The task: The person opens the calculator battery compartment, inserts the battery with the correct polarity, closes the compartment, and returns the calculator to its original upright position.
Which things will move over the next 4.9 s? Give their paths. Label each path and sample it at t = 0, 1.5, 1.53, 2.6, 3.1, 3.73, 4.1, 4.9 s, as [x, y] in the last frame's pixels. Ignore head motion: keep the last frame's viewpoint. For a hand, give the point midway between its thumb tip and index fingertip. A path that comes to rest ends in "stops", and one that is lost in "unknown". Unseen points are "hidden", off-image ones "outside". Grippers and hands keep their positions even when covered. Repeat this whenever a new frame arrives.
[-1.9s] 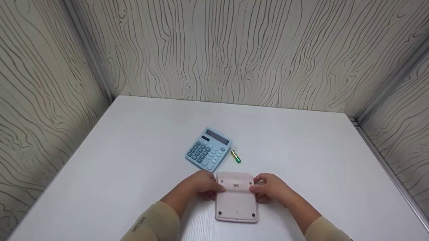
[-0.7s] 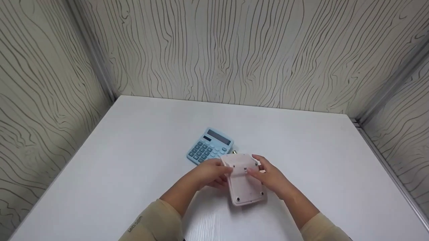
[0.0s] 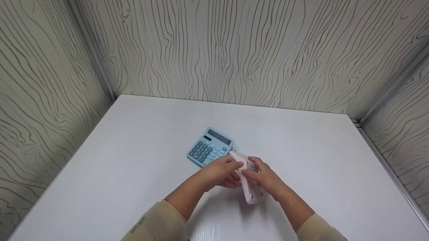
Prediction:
pink calculator: [247, 177] [236, 164] [236, 164] [236, 152] [253, 148] [268, 152] [270, 155] [272, 158]
left hand: [248, 169] [243, 161] [243, 161] [234, 151] [241, 154] [257, 161] [260, 164] [264, 167]
right hand: [249, 168] [248, 163] [247, 163] [255, 167] [273, 161] [288, 166] [291, 170] [294, 174]

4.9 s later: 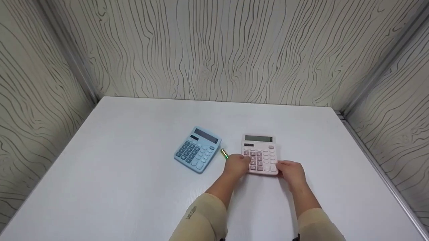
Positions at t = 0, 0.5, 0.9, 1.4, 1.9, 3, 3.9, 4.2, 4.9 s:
blue calculator: [198, 149] [198, 149] [198, 149] [198, 149] [198, 149] [198, 149] [199, 154] [200, 155] [206, 147]
left hand: [252, 164] [250, 163] [249, 160] [231, 148] [195, 143] [184, 149] [185, 157] [186, 159] [197, 155]
right hand: [282, 169] [281, 171] [282, 169] [277, 154] [247, 152] [215, 168] [216, 170] [218, 170] [227, 162]

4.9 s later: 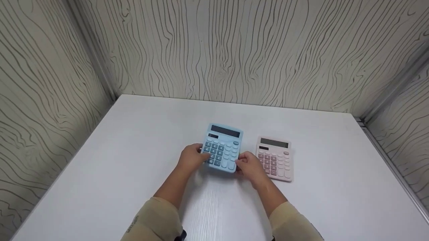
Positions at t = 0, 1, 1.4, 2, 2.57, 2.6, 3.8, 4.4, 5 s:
blue calculator: [221, 148] [223, 148] [220, 148] [218, 146] [227, 145] [228, 145] [229, 157] [226, 166] [223, 178]
blue battery cover: hidden hidden hidden hidden hidden hidden [233, 144] [227, 152] [221, 165]
left hand: [211, 156] [219, 154] [221, 154] [222, 152] [233, 152] [234, 152] [226, 147] [217, 152] [213, 167]
right hand: [241, 165] [236, 164] [231, 163] [224, 168] [237, 155] [237, 154] [241, 153] [240, 159] [235, 167]

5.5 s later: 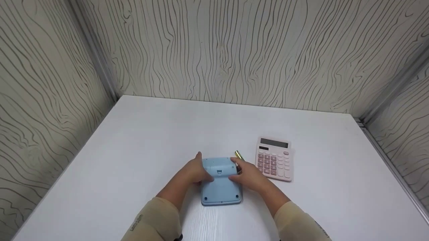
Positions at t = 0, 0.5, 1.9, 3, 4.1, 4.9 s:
blue battery cover: [219, 167] [219, 169] [216, 169] [216, 167] [226, 163] [244, 172]
right hand: [234, 172] [235, 175] [223, 175] [226, 177] [236, 170] [252, 180]

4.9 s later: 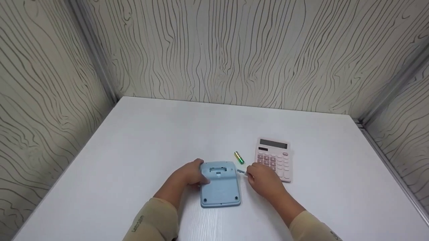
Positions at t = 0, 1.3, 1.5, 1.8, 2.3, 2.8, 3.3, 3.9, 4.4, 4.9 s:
green and gold battery: [239, 157] [239, 157] [239, 157] [239, 157] [238, 156] [238, 157] [237, 156] [232, 153] [224, 155] [217, 163]
right hand: [251, 180] [247, 178] [245, 168] [244, 161] [242, 159] [243, 162] [242, 162] [236, 159] [228, 161] [220, 167]

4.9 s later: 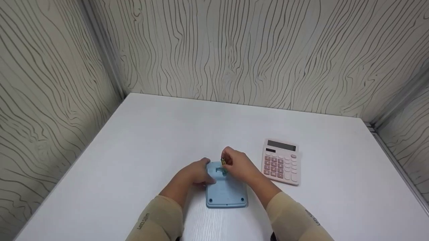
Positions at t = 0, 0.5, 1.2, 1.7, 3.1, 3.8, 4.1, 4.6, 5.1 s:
blue battery cover: hidden hidden hidden hidden hidden [250, 180] [250, 180] [251, 177] [251, 171]
right hand: [227, 168] [225, 171] [222, 177] [224, 177] [237, 174] [255, 187] [256, 189] [257, 185] [258, 178]

